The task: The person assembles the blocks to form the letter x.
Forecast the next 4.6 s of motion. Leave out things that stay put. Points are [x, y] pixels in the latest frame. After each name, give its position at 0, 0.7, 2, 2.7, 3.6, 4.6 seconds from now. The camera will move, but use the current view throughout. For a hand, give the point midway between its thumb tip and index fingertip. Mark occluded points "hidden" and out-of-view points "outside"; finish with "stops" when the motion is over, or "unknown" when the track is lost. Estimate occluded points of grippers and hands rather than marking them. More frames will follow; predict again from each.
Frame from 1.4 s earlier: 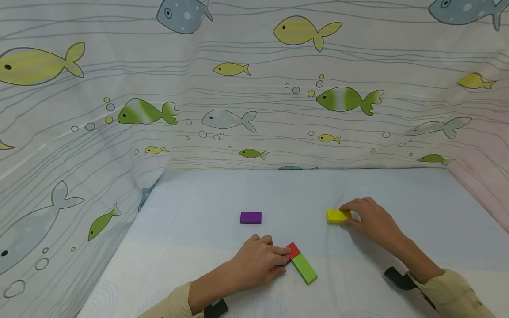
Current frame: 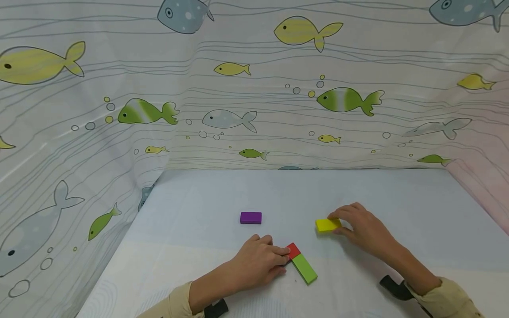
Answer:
yellow rectangular block: [328, 226] [321, 229] [311, 237] [308, 240] stops
right hand: [328, 228] [321, 232] [311, 239] [308, 241] [306, 243] [304, 244]

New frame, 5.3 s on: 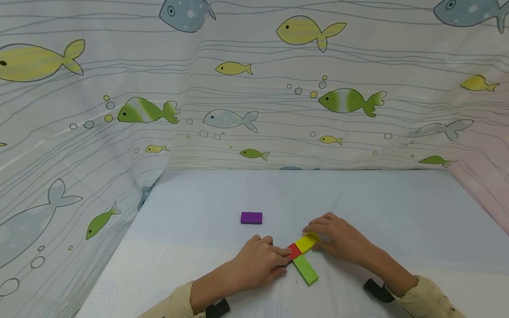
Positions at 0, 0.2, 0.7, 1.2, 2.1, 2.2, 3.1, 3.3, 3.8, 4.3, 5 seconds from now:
left hand: [285, 269] [285, 269] [285, 269] [284, 270] [285, 269] [285, 269] [286, 269] [286, 269] [287, 268] [277, 261] [261, 245]
right hand: [304, 243] [303, 243] [301, 253] [298, 260] stops

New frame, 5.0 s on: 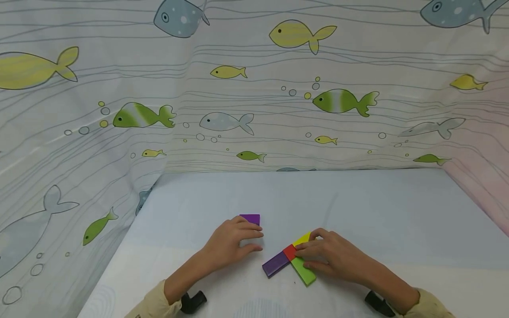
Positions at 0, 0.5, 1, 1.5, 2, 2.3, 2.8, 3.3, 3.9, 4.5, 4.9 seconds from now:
bright purple rectangular block: [251, 219] [251, 219] [251, 219] [251, 219] [249, 219] [249, 219] [249, 221] [250, 221] [250, 222] [253, 223] [258, 226]
left hand: [258, 245] [250, 235] [245, 228] [244, 225] [244, 224] [243, 224] [242, 225] [242, 225] [243, 225] [245, 227] [250, 230]

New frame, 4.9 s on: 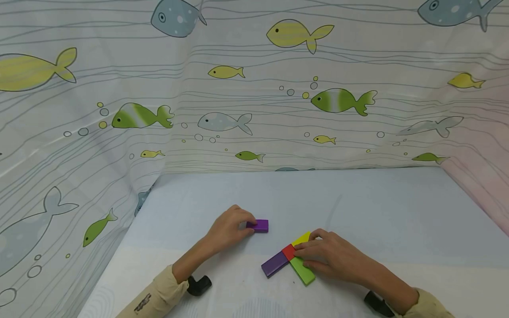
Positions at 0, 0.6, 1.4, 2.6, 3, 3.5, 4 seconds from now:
bright purple rectangular block: [258, 226] [269, 233] [274, 239] [276, 241] stops
left hand: [250, 230] [261, 235] [266, 243] [268, 242] [269, 240] stops

